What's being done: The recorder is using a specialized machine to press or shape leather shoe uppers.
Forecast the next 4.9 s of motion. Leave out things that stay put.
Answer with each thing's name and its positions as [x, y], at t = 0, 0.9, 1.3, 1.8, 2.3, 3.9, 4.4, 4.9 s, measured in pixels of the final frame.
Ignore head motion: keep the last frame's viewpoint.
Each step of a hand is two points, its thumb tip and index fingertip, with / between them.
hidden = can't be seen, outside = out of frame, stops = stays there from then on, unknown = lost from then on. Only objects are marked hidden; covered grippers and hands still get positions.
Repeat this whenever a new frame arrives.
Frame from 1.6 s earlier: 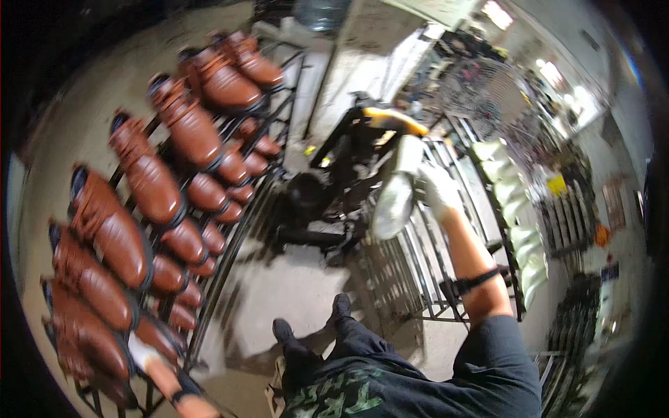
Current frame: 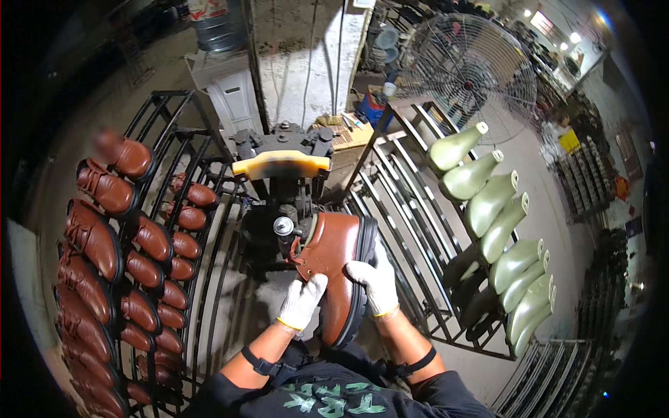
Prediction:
brown leather lace-up shoe: [337, 274] [267, 229] [271, 266] [280, 276] [281, 303] [137, 368] stops
brown leather lace-up shoe: hidden hidden hidden hidden hidden [148, 398] [184, 414] [225, 363]
pale green shoe last: [311, 228] hidden hidden hidden hidden [382, 199] [340, 251] [364, 275]
left hand: [316, 283]/[318, 275] [274, 243]/[281, 236] [265, 262]/[266, 234] [273, 277]/[270, 247] [299, 328]/[267, 288] [132, 392]/[129, 390] outside/[186, 413] [227, 378]/[225, 356]
right hand: [350, 264]/[363, 236] [279, 241]/[307, 185] [278, 270]/[279, 250] [285, 285]/[288, 259] [309, 314]/[305, 306] [350, 327]/[358, 322] [280, 217]/[287, 186] [377, 281]/[368, 275]

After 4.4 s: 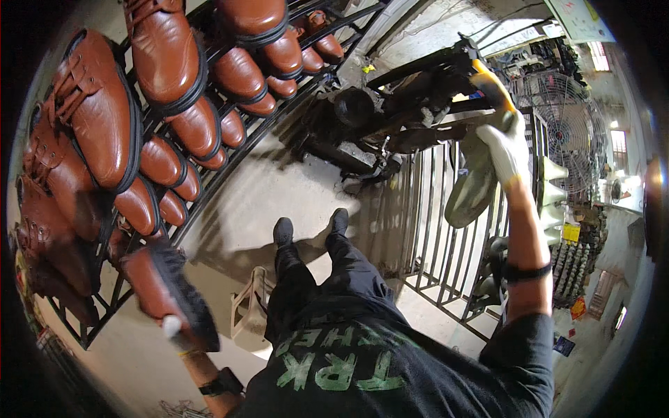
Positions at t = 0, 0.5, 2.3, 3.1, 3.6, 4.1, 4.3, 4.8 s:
brown leather lace-up shoe: [167, 293] [314, 233] [512, 166] [487, 176] [485, 182] [346, 244] [319, 248] [155, 284]
pale green shoe last: [476, 176] [451, 205] [502, 219] [502, 219] [502, 219] [502, 219] [502, 219] hidden
left hand: [173, 314]/[169, 292] [311, 256]/[307, 225] [460, 142]/[467, 125] [457, 171]/[450, 132] [439, 208]/[431, 155] [305, 234]/[306, 217] [291, 251]/[282, 248] [135, 285]/[130, 293]
right hand: [495, 126]/[501, 109] [467, 215]/[457, 207] [499, 159]/[502, 138] [469, 188]/[467, 177] [456, 205]/[458, 194] [366, 278]/[358, 217] [350, 264]/[351, 199] [317, 249]/[317, 231]

